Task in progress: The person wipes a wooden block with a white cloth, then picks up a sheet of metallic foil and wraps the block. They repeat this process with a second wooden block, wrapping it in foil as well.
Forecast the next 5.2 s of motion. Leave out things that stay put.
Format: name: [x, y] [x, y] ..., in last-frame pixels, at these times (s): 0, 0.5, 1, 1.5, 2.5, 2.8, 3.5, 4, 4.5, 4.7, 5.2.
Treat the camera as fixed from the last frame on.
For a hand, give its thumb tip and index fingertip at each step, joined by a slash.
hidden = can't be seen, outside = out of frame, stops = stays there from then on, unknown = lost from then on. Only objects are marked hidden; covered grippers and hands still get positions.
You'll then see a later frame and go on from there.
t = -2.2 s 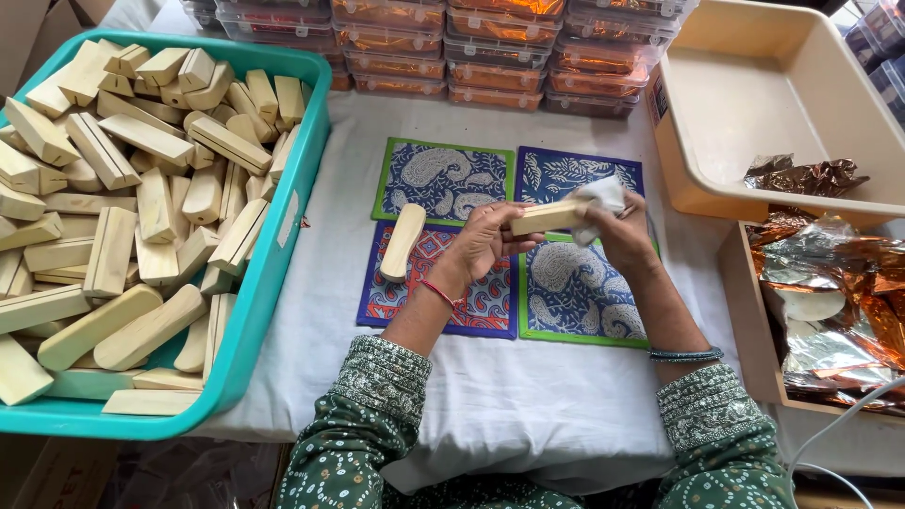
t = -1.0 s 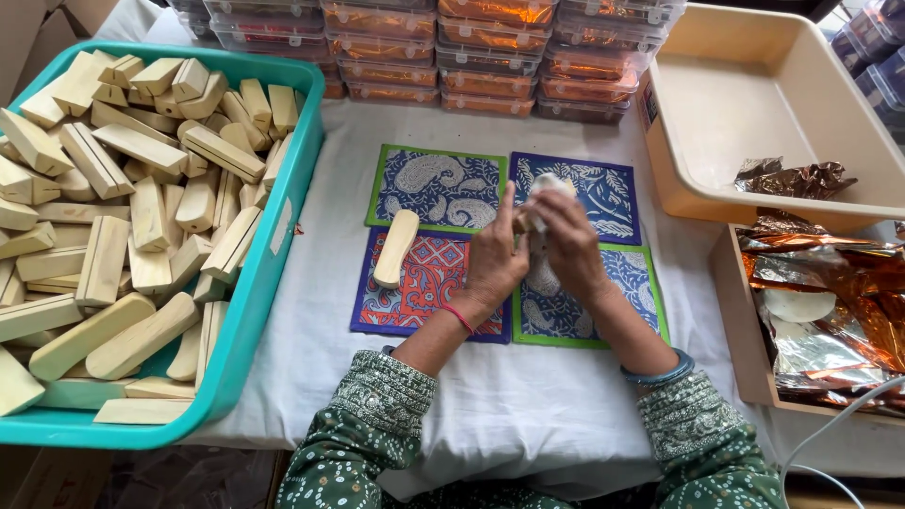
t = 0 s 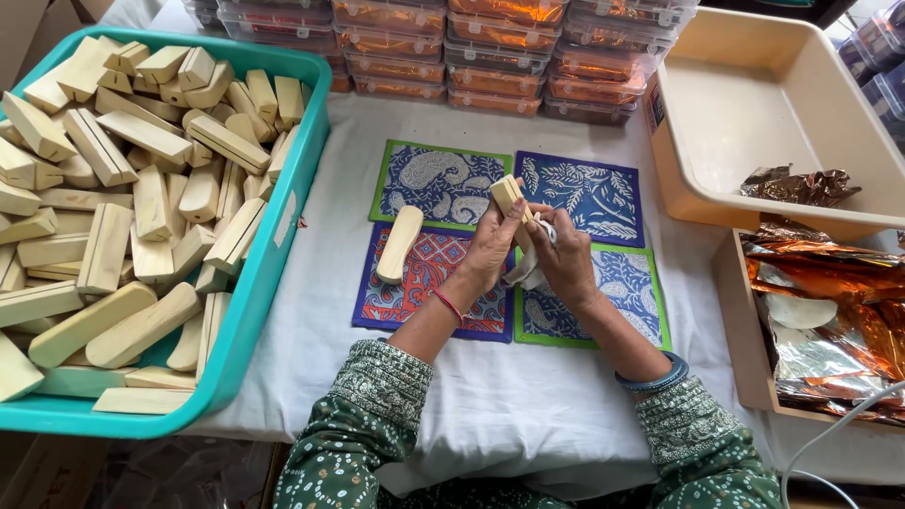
grooved wooden block: [515, 211] [507, 223] [528, 246] [523, 253] [523, 231] [513, 218] [500, 228] [495, 212] [525, 258] [513, 242] [479, 221]
white cloth: [534, 252] [528, 220] [550, 229] [536, 219] [537, 244] [513, 282] [558, 224] [494, 256] [568, 224] [544, 221] [501, 243]
left hand: [519, 199]/[523, 182] [483, 193]/[523, 200] [503, 200]/[545, 224] [509, 207]/[525, 248] [479, 203]/[503, 195] [502, 200]/[527, 203] [485, 194]/[511, 181] [476, 190]/[504, 178] [531, 210]/[545, 229] [510, 201]/[527, 212] [462, 193]/[469, 174]
right hand: [532, 223]/[537, 222] [538, 218]/[539, 192] [542, 225]/[534, 206] [531, 227]/[526, 207] [532, 227]/[537, 206] [522, 241]/[509, 244] [550, 233]/[549, 221] [490, 278]/[479, 249] [578, 198]/[573, 208] [549, 214]/[552, 214] [480, 279]/[499, 224]

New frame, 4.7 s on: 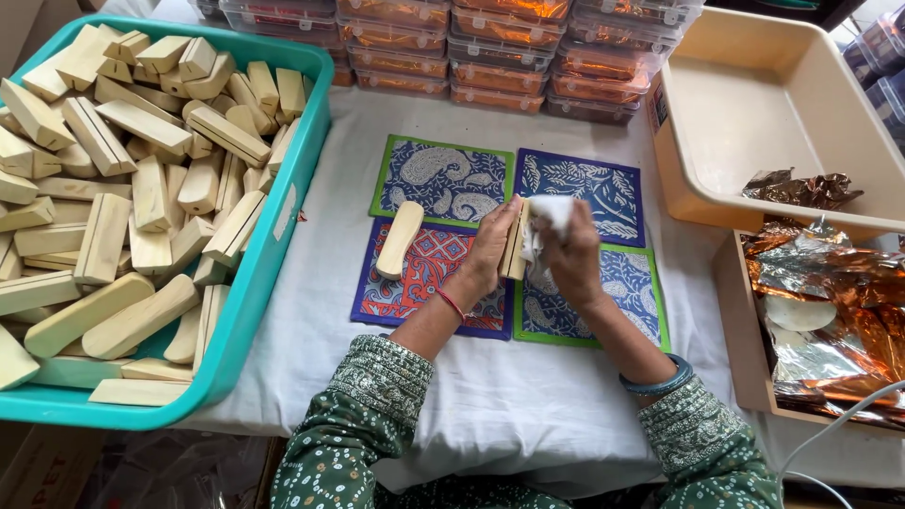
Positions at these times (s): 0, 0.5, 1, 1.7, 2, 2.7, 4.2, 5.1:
grooved wooden block: [516, 240] [482, 219] [527, 211] [545, 193] [539, 207] [533, 212] [415, 210] [432, 235]
white cloth: [549, 219] [504, 241] [574, 217] [538, 212] [564, 194] [577, 219] [559, 241] [671, 262]
left hand: [514, 199]/[531, 210] [466, 189]/[474, 171] [484, 190]/[503, 194] [525, 209]/[529, 198] [535, 220]/[534, 198] [515, 201]/[511, 195] [458, 236]/[437, 219] [440, 240]/[429, 213]
right hand: [554, 212]/[556, 212] [483, 275]/[503, 222] [558, 213]/[558, 206] [541, 240]/[539, 203] [558, 219]/[556, 186] [557, 222]/[562, 208] [555, 212]/[554, 219] [672, 253]/[670, 243]

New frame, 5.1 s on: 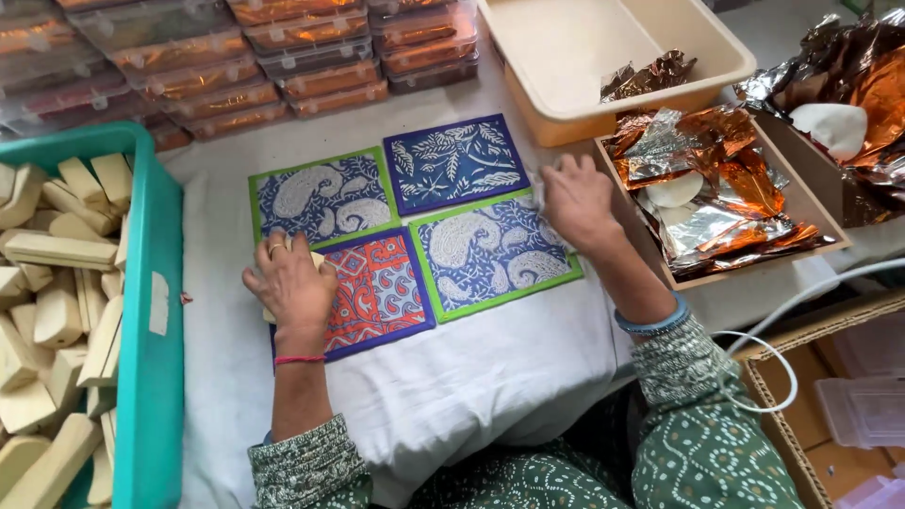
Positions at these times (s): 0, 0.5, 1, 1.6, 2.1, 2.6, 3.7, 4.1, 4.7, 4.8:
grooved wooden block: [314, 263] [303, 293] [312, 289] stops
white cloth: [544, 195] [568, 211] stops
copper and silver foil sheet: hidden hidden hidden [692, 220] [660, 220] [665, 155] [438, 219] [447, 240] [459, 253] [460, 248]
smooth white oval stone: [673, 189] [673, 176] [673, 185] [675, 180] [672, 179] [718, 165] [677, 186] stops
left hand: [326, 264]/[303, 242] [380, 255]/[365, 229] [406, 260]/[396, 235] [645, 178]/[652, 170] [624, 188]/[626, 190] [635, 167]/[641, 164] [405, 246]/[409, 236] [403, 250]/[416, 243] [429, 263]/[410, 241] [426, 268]/[407, 235]
right hand: [544, 186]/[541, 176] [609, 199]/[611, 193] [676, 181]/[679, 147] [668, 203]/[678, 157] [662, 204]/[686, 161] [696, 177]/[736, 147] [470, 250]/[470, 209] [468, 258]/[477, 228] [459, 234]/[457, 210] [469, 224]/[473, 197]

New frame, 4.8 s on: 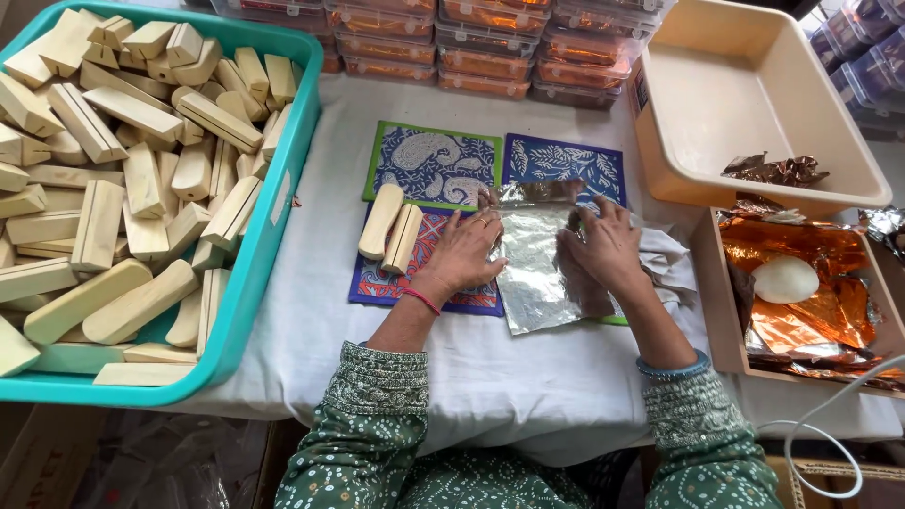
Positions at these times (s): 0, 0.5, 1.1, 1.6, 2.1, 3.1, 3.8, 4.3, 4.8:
rounded wooden block: [380, 221] [380, 221] [380, 221] [380, 221] [380, 221] [511, 184] [541, 198] [544, 205] [541, 209]
left hand: [506, 263]/[499, 226] [501, 264]/[506, 229] [548, 260]/[540, 220] [549, 264]/[539, 223] [541, 261]/[544, 219] [548, 261]/[546, 220] [551, 264]/[544, 226] [575, 308]/[580, 274] [577, 311]/[582, 272]
right hand: [562, 239]/[574, 216] [530, 228]/[524, 208] [556, 221]/[559, 200] [550, 218]/[547, 198] [422, 237]/[405, 225] [518, 193]/[512, 174] [548, 215]/[540, 191] [589, 177]/[583, 166] [560, 194]/[560, 172]

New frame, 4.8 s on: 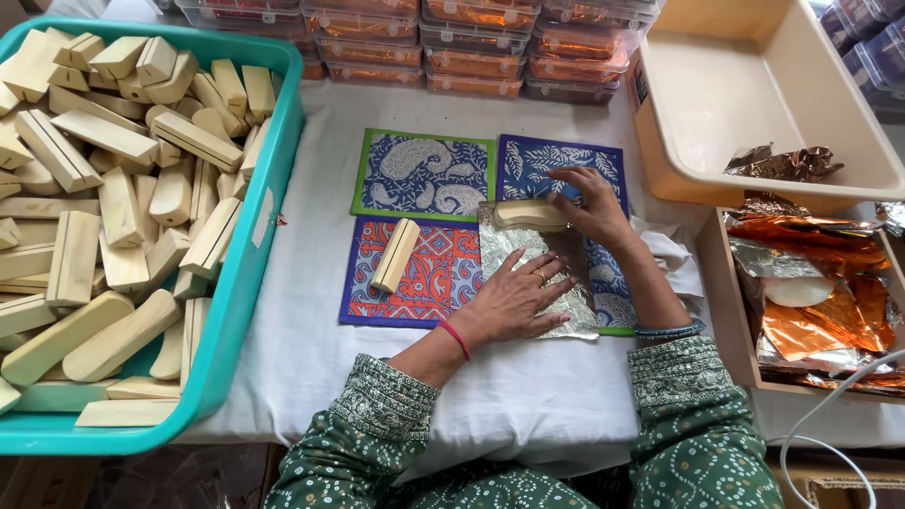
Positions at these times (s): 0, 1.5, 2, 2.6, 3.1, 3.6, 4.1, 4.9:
rounded wooden block: [530, 213] [526, 230] [524, 232] hidden hidden hidden hidden hidden
left hand: [569, 319]/[573, 278] [549, 288]/[548, 258] [548, 287]/[549, 255] [546, 286]/[548, 261] [537, 272]/[536, 230] [534, 275]/[525, 242] [531, 235]/[527, 209] [517, 242]/[516, 211]
right hand: [549, 198]/[549, 174] [555, 229]/[556, 222] [553, 233]/[555, 226] [553, 244]/[553, 236] [557, 247]/[557, 240] [561, 236]/[564, 213] [562, 240]/[564, 218] [559, 245]/[564, 206]

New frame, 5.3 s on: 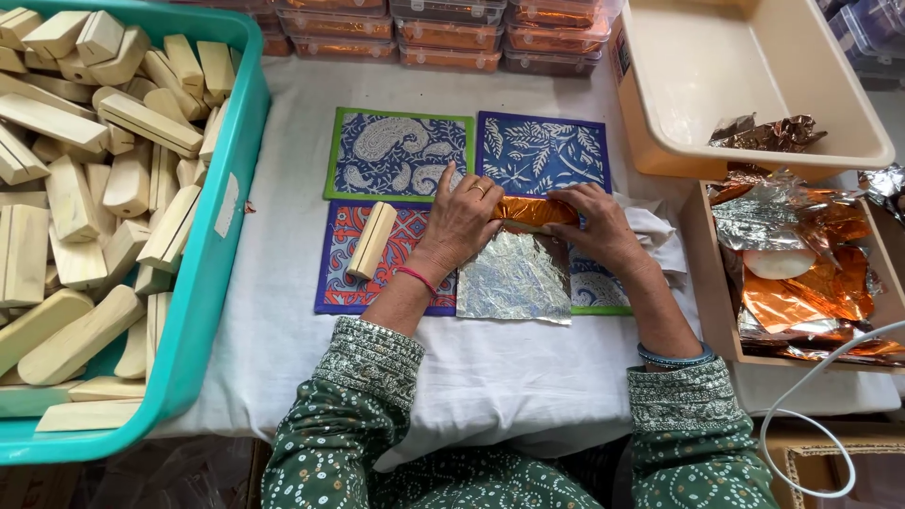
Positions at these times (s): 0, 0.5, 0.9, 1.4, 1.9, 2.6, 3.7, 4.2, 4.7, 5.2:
left hand: [499, 227]/[499, 194] [496, 226]/[483, 177] [495, 229]/[485, 177] [491, 225]/[471, 171] [475, 220]/[483, 173] [502, 248]/[502, 233] [524, 311]/[511, 281] [521, 312]/[512, 280] [530, 345]/[526, 315] [525, 341]/[526, 312]
right hand: [548, 230]/[549, 196] [543, 233]/[553, 203] [541, 235]/[548, 202] [540, 231]/[542, 201] [540, 233]/[547, 209] [538, 231]/[540, 208] [534, 251]/[535, 219] [533, 255]/[533, 223] [532, 240]/[536, 212] [536, 239]/[540, 216]

